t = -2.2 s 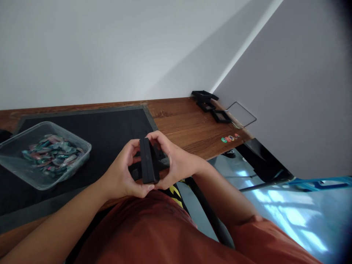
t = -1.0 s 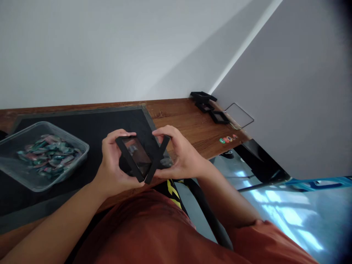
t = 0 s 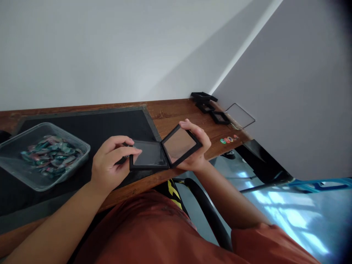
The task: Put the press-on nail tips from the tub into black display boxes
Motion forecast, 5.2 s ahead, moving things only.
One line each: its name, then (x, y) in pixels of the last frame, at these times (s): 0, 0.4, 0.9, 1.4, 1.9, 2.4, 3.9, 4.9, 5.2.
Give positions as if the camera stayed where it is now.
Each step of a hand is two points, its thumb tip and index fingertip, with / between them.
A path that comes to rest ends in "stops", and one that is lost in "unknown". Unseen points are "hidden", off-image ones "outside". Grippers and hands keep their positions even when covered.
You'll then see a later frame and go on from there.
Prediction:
black hinged display box: (164, 150) (161, 141) (154, 141) (138, 124) (139, 122) (136, 124) (135, 119) (136, 123) (140, 116)
left hand: (134, 150)/(139, 152) (141, 156)/(146, 154) (132, 147)/(142, 147) (130, 144)/(131, 141) (129, 150)/(126, 145) (130, 150)/(127, 148) (118, 136)/(116, 135) (121, 138)/(120, 137) (121, 137)/(119, 136)
right hand: (164, 166)/(191, 130) (164, 150)/(175, 128) (165, 132)/(167, 129) (149, 112)/(143, 108) (150, 114)/(149, 106) (142, 113)/(138, 104) (142, 111)/(139, 105) (140, 110)/(140, 100) (138, 117)/(135, 109)

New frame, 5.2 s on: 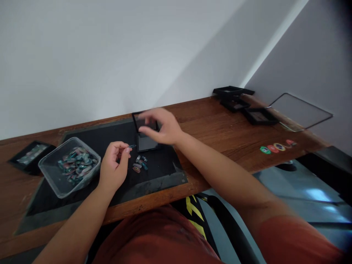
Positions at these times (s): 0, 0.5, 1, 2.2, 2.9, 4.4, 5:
teal press-on nail tip: (133, 147) (129, 145) (127, 145) (142, 139) stops
blue-teal press-on nail tip: hidden hidden hidden hidden (144, 156) (150, 135) (152, 136)
left hand: (128, 149)/(127, 147) (128, 147)/(125, 147) (127, 148)/(127, 149) (138, 157)/(136, 155) (146, 163)/(140, 156) (136, 153)/(135, 153) (136, 154)/(135, 154)
right hand: (141, 128)/(140, 119) (130, 149)/(131, 149) (128, 147)/(126, 144) (146, 143)/(143, 132) (146, 158)/(144, 153) (154, 132)/(149, 133) (160, 132)/(155, 134)

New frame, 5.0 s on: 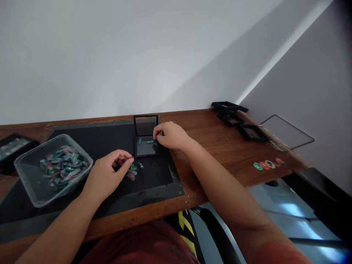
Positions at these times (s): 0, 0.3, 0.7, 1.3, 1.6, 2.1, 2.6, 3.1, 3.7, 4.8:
blue-teal press-on nail tip: (151, 142) (149, 142) (147, 144) (145, 145) (144, 146) (145, 144) (142, 141) hidden hidden (145, 141)
pink patterned press-on nail tip: hidden hidden hidden hidden hidden hidden hidden (131, 157) (128, 161) (153, 139)
left hand: (132, 159)/(130, 159) (132, 159)/(130, 158) (132, 159)/(130, 158) (132, 160)/(131, 160) (133, 160)/(131, 160) (133, 160)/(130, 160) (129, 159)/(129, 159) (129, 158)/(125, 161) (126, 160)/(128, 164) (137, 169)/(137, 160)
right hand: (160, 138)/(153, 140) (157, 143)/(149, 139) (152, 142)/(146, 137) (151, 146)/(145, 140) (151, 146)/(143, 138) (149, 147)/(144, 138) (145, 144)/(141, 136) (137, 156)/(133, 154) (128, 165)/(127, 161) (155, 141)/(152, 137)

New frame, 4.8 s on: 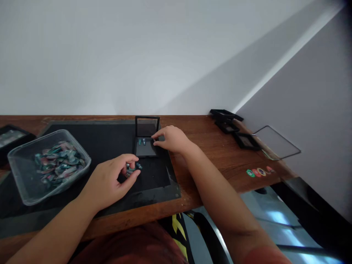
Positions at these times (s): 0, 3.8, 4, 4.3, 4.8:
teal patterned press-on nail tip: hidden (131, 168) (131, 168) (136, 160) (135, 160)
left hand: (136, 170)/(136, 161) (143, 168)/(138, 165) (144, 169)/(139, 164) (140, 163)/(137, 157) (130, 155)/(130, 150)

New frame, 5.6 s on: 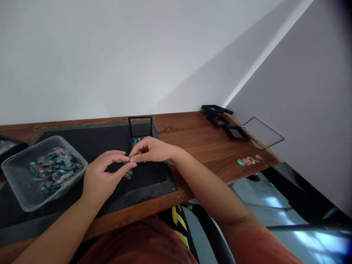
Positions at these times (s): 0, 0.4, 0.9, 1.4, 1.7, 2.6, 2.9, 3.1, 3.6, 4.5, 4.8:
teal patterned press-on nail tip: (129, 158) (124, 152) (124, 148) (119, 147) (122, 148) (147, 139) (147, 139) hidden hidden (147, 139) (147, 139)
small dark teal nail tip: hidden hidden hidden hidden hidden hidden hidden hidden (127, 157) (150, 139) (151, 139)
left hand: (132, 160)/(128, 160) (124, 154)/(121, 149) (123, 149)/(123, 144) (124, 150)/(123, 150) (125, 149)/(125, 152) (130, 167)/(128, 164) (128, 166)/(126, 163) (128, 164)/(126, 158) (126, 158)/(119, 152) (132, 165)/(127, 164) (130, 163)/(127, 165)
right hand: (130, 163)/(129, 162) (128, 157)/(124, 151) (127, 148)/(122, 146) (124, 155)/(117, 144) (125, 153)/(119, 144) (149, 143)/(148, 137) (148, 143)/(148, 136) (146, 139)/(147, 133) (128, 161)/(128, 159) (153, 138)/(152, 140) (155, 139)/(154, 139)

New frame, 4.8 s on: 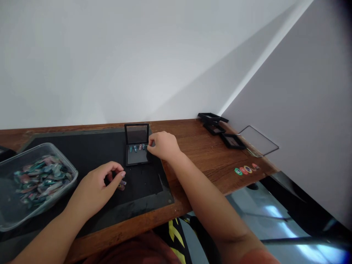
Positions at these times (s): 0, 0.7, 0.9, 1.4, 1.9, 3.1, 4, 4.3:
dark glossy press-on nail tip: hidden hidden hidden hidden (120, 174) (120, 171) (121, 161) (117, 163)
left hand: (125, 172)/(122, 174) (126, 177)/(121, 175) (125, 188)/(124, 180) (121, 174)/(118, 170) (118, 167)/(114, 164) (118, 171)/(119, 168) (119, 166)/(118, 164) (116, 167)/(114, 165)
right hand: (151, 146)/(150, 147) (148, 151)/(150, 147) (144, 149)/(148, 148) (129, 177)/(129, 171) (126, 177)/(124, 175) (125, 171)/(122, 169) (123, 162)/(122, 161) (119, 165)/(118, 165)

